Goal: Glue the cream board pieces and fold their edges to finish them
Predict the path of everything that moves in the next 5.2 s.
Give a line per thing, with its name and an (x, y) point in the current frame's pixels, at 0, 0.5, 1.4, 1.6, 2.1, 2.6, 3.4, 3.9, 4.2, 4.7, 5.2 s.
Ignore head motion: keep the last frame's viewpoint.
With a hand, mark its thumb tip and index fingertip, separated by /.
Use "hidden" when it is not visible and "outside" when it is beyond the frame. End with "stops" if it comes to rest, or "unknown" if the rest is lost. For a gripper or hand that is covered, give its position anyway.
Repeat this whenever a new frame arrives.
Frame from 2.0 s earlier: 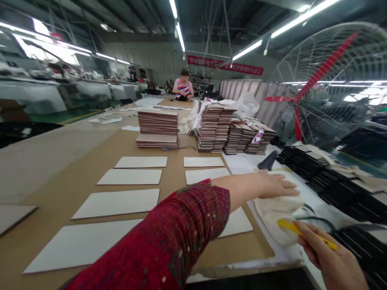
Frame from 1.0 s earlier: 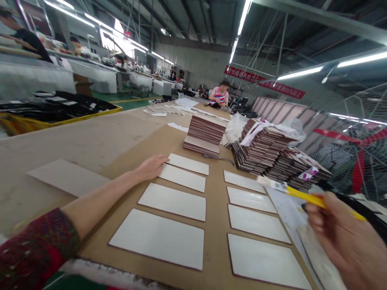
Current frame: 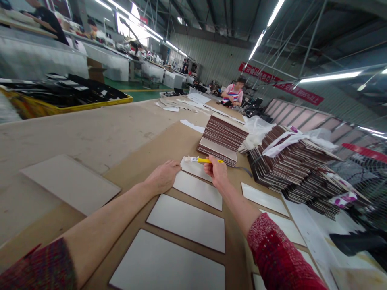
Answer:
yellow-handled glue brush: (204, 160) (206, 162) (236, 177) (239, 177) (204, 163) (211, 167) (240, 182) (222, 177) (203, 174) (193, 174) (205, 180)
left hand: (174, 173)/(182, 172) (174, 173)/(181, 172) (173, 173)/(179, 172) (173, 173)/(179, 171) (172, 173)/(178, 173) (172, 173)/(178, 174) (172, 173)/(179, 171) (174, 164)/(181, 161) (161, 182)/(169, 185) (157, 191)/(167, 189) (155, 191)/(166, 188)
right hand: (209, 153)/(207, 158) (209, 154)/(208, 159) (240, 169)/(238, 172) (244, 169)/(242, 172) (209, 156)/(207, 160) (214, 162)/(213, 165) (243, 175)/(243, 179) (228, 172)/(224, 175) (208, 169)/(205, 171) (197, 169)/(195, 171) (208, 175)/(207, 178)

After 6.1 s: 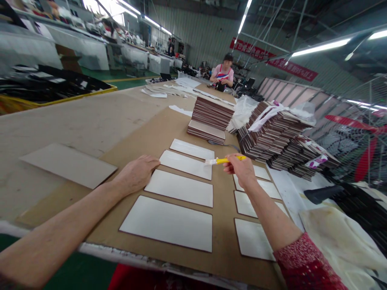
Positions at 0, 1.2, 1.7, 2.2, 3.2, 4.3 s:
yellow-handled glue brush: (224, 160) (210, 166) (228, 169) (187, 170) (212, 183) (180, 177)
right hand: (226, 157)/(225, 158) (213, 161)/(212, 163) (229, 164)/(229, 165) (193, 165)/(190, 166) (215, 179)/(214, 181) (183, 173)/(182, 174)

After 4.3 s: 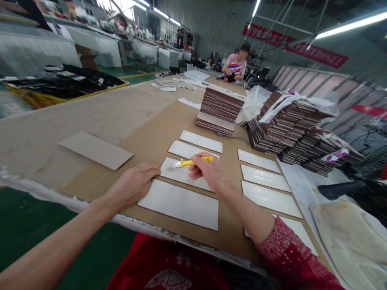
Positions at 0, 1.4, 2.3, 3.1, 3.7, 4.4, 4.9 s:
yellow-handled glue brush: (189, 163) (224, 173) (232, 172) (230, 181) (214, 166) (219, 169) (180, 185)
left hand: (150, 177)/(162, 174) (151, 178)/(161, 175) (150, 178)/(160, 175) (150, 178)/(159, 175) (151, 178)/(160, 176) (146, 179)/(157, 176) (141, 203)/(149, 200)
right hand: (192, 159)/(191, 161) (231, 168)/(226, 170) (238, 173)/(233, 169) (235, 179)/(229, 178) (220, 165)/(216, 163) (224, 167)/(220, 166) (184, 183)/(179, 182)

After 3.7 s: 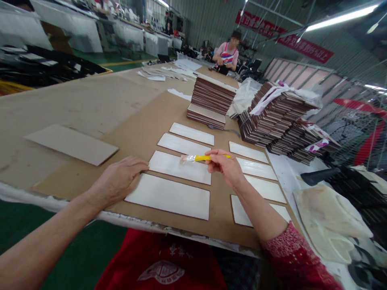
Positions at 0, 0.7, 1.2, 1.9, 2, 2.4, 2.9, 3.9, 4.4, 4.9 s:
yellow-handled glue brush: (204, 158) (209, 160) (169, 177) (197, 190) (205, 193) (228, 199) (180, 186) (189, 198) (225, 209) (232, 212)
left hand: (139, 172)/(149, 169) (133, 173)/(145, 169) (128, 198)/(136, 195) (129, 199)/(135, 196) (129, 199)/(135, 196) (129, 200)/(135, 196) (123, 202)/(129, 202) stops
right hand: (211, 156)/(206, 154) (214, 158)/(210, 157) (173, 176)/(168, 175) (200, 188)/(196, 189) (208, 189)/(204, 191) (231, 197)/(226, 196) (186, 184)/(182, 182) (192, 195)/(188, 197) (227, 206)/(222, 206) (232, 208)/(227, 209)

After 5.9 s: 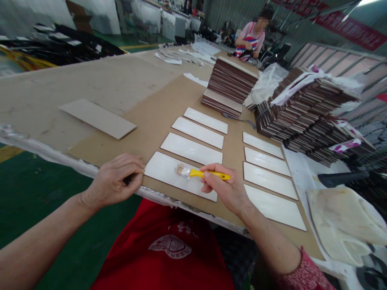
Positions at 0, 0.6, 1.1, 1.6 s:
yellow-handled glue brush: (201, 174) (189, 165) (198, 170) (229, 175)
right hand: (204, 174)/(200, 173) (189, 160)/(186, 162) (201, 164)/(198, 169) (233, 170)/(227, 172)

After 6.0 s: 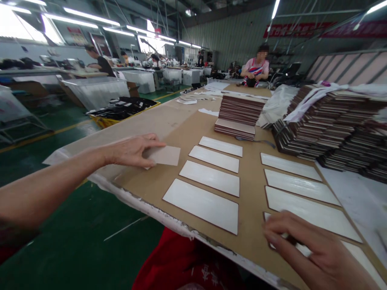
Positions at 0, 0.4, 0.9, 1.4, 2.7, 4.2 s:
thin beige rectangular sheet: (156, 155) (204, 181) (205, 176) (205, 203) (198, 201) (196, 201)
left hand: (156, 162)/(166, 147) (192, 184)/(204, 181) (177, 175)/(191, 161) (165, 191)/(170, 182) (166, 195)/(173, 183) (165, 198)/(170, 192)
right hand: (266, 233)/(266, 239) (214, 186)/(210, 180) (235, 193)/(231, 182) (236, 227)/(235, 206) (229, 222)/(225, 200) (226, 228)/(225, 207)

